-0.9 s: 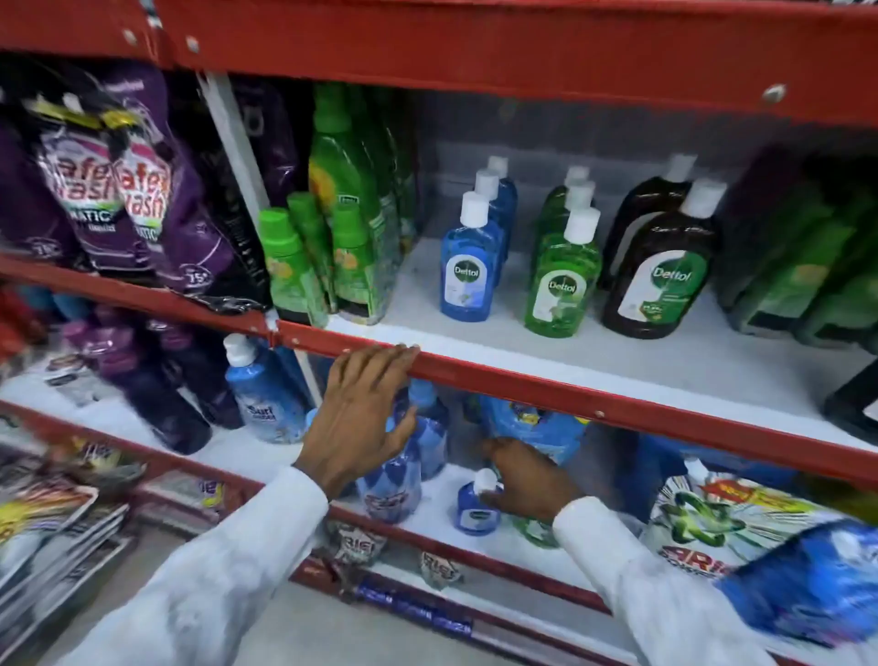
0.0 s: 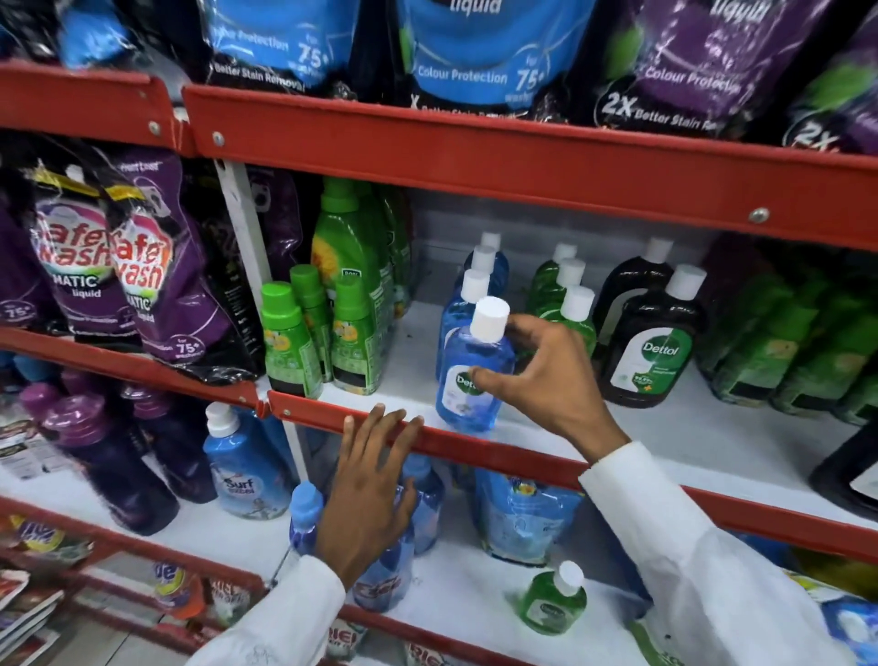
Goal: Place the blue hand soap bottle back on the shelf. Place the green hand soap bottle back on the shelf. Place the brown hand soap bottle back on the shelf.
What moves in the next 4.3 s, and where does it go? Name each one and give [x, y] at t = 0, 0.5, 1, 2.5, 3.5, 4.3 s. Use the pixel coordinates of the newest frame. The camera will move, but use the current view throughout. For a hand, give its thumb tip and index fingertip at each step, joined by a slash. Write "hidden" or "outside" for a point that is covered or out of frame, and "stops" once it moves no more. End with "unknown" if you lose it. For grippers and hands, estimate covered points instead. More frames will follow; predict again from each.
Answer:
blue Dettol bottle: [475, 373] [457, 366] [448, 363] stops
green Dettol bottle: [553, 601] [553, 601] [553, 601] [556, 386] stops
large brown Dettol bottle: [855, 470] [855, 470] [855, 470] [855, 470] outside [709, 397]
left hand: [410, 478]/[415, 419] [440, 488]/[440, 424] [502, 501]/[507, 437] [495, 517]/[504, 445] [590, 525]/[578, 464] [602, 509]/[599, 456]
right hand: [471, 379]/[479, 333] [463, 370]/[473, 326] [587, 523]/[580, 503] [551, 379]/[567, 323] [838, 439]/outside [632, 412]/[726, 389]

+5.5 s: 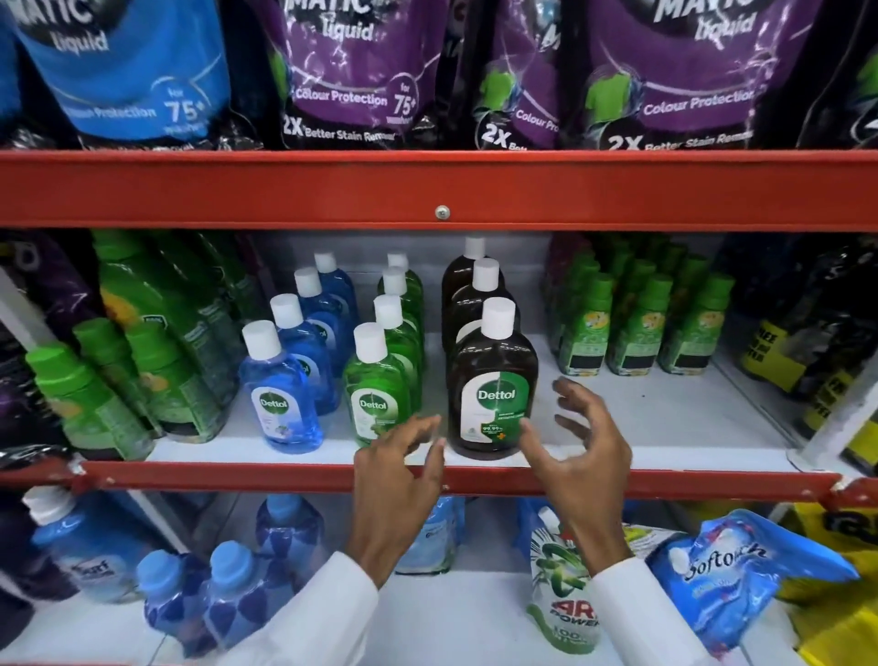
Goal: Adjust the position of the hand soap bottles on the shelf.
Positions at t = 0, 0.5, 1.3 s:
green Dettol bottle: [376, 391] [381, 396] [358, 398]
left hand: [440, 440]/[440, 417] [369, 435]/[362, 405] [246, 444]/[246, 431]
right hand: [523, 425]/[558, 386] [401, 431]/[404, 404] [378, 442]/[377, 416]

